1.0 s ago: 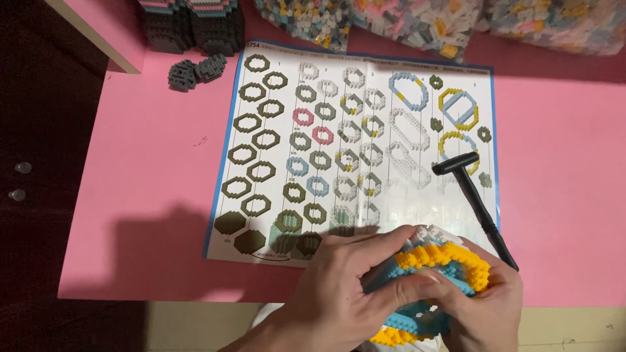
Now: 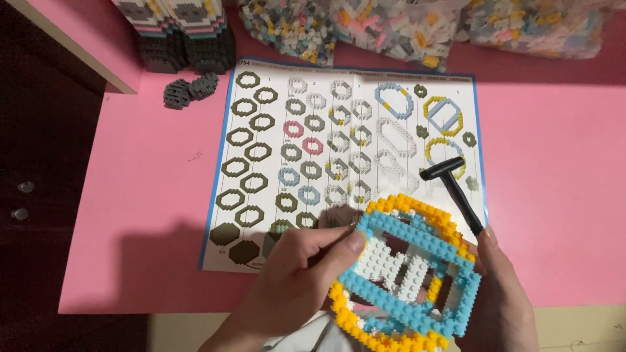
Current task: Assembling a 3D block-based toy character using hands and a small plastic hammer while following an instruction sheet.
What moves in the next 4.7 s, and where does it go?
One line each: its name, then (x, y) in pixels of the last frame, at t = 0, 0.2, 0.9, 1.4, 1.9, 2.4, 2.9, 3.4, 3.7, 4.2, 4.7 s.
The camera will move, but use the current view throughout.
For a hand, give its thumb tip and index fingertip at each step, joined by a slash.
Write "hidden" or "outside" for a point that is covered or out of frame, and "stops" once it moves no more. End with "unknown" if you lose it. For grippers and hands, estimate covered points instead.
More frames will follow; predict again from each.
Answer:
yellow, blue and white block assembly: (405, 275) (399, 273) (347, 238) (346, 231) (354, 227) (349, 231) (348, 230) (347, 229) (349, 222) (346, 231) (344, 224)
small black plastic hammer: (462, 201) (462, 201) (462, 201) (478, 204) (431, 228) (441, 242) (436, 253) (471, 260) (450, 261) (460, 270) (433, 248)
left hand: (363, 237)/(321, 272) (360, 229)/(307, 265) (357, 205)/(349, 181) (361, 212)/(337, 217) (366, 176)/(350, 220) (368, 164)/(375, 230) (387, 195)/(388, 150) (391, 188)/(382, 148) (386, 163)/(385, 214) (388, 159)/(387, 233) (387, 185)/(379, 165)
right hand: (476, 177)/(395, 194) (493, 227)/(423, 236) (483, 242)/(497, 223) (507, 248)/(524, 252) (477, 261)/(499, 300) (494, 273)/(514, 311) (488, 279)/(507, 315) (511, 303)/(513, 321) (496, 289)/(498, 310) (507, 302)/(512, 321) (499, 289)/(500, 326)

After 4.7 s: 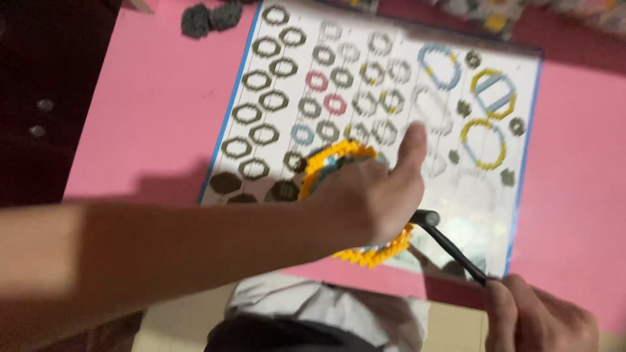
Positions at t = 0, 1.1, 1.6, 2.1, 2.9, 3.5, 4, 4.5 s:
yellow, blue and white block assembly: (357, 202) (384, 230) (373, 232) (372, 233) (353, 192) stops
small black plastic hammer: (452, 248) (545, 267) (501, 300) (500, 308) (465, 224) (468, 224) (462, 229) (447, 231)
left hand: (418, 166)/(410, 144) (410, 284)/(385, 254) (387, 290)/(375, 262) (395, 294)/(371, 269) (386, 251)/(360, 212) (388, 253)/(373, 198) (389, 253)/(376, 199) (389, 252)/(377, 202)
right hand: (520, 310)/(513, 350) (587, 338)/outside outside (531, 343)/outside (529, 274)/(527, 315) (519, 271)/(513, 290) (516, 274)/(517, 300) (517, 282)/(516, 311)

